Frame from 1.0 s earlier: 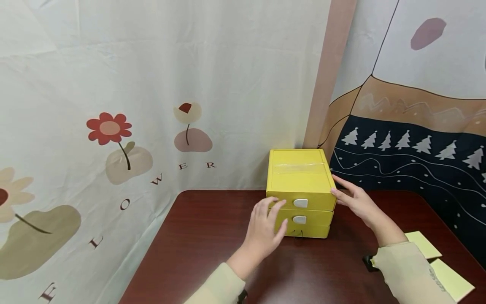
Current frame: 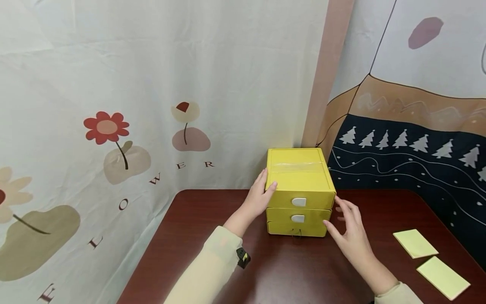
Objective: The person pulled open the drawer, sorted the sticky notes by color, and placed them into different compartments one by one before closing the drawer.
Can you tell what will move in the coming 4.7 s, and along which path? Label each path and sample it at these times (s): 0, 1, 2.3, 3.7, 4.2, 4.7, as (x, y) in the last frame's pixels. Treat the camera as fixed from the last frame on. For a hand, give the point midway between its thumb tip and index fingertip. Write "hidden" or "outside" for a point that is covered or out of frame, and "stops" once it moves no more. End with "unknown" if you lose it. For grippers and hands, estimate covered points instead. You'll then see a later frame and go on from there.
yellow drawer with wire pull: (297, 230) (296, 228) (297, 230) (299, 239) (299, 243) (300, 246)
right hand: (324, 211) (290, 242) (293, 244) (296, 260) (297, 267) (297, 273)

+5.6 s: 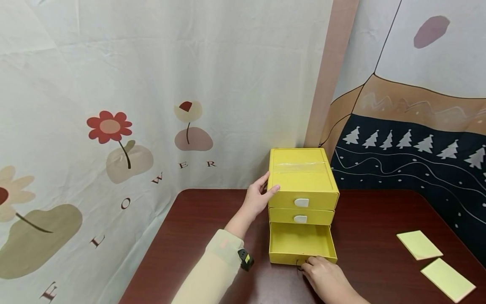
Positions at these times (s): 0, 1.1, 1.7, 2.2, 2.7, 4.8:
right hand: (297, 273) (325, 244) (358, 232) (376, 225) (387, 223) (411, 249)

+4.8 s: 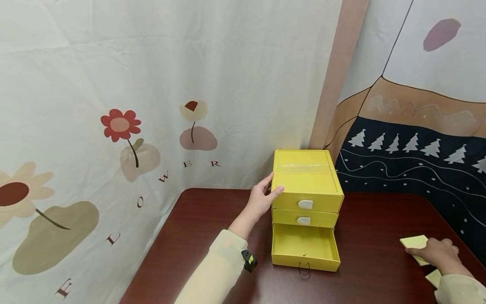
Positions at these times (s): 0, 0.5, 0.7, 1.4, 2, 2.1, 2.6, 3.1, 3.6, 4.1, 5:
yellow sticky note pad: (417, 247) (414, 242) (413, 241) (408, 243) (396, 234) (393, 232) (376, 230) (363, 233) (343, 239) (327, 241) (315, 241)
right hand: (416, 253) (413, 246) (413, 244) (413, 239) (399, 239) (395, 238) (379, 241) (364, 243) (348, 249) (332, 251) (318, 249)

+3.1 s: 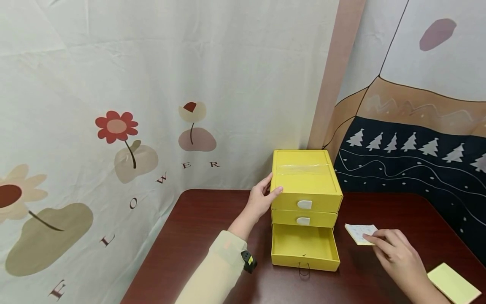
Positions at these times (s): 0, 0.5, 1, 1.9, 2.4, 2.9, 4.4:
yellow sticky note pad: (361, 234) (345, 241) (330, 244) (317, 244) (312, 240) stops
right hand: (364, 243) (347, 249) (331, 251) (317, 249) (311, 242) (308, 242) (309, 250)

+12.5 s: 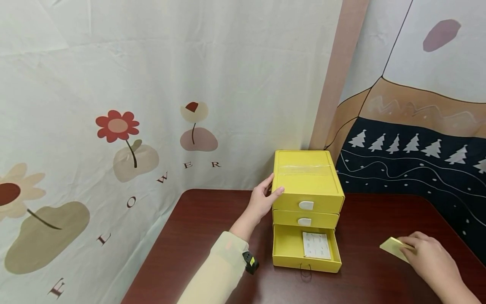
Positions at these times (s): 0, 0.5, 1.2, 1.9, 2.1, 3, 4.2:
yellow sticky note pad: (397, 249) (387, 244) (365, 241) (337, 245) (328, 245) (310, 243) (292, 241)
right hand: (395, 247) (384, 245) (363, 246) (336, 250) (326, 250) (308, 246) (291, 242)

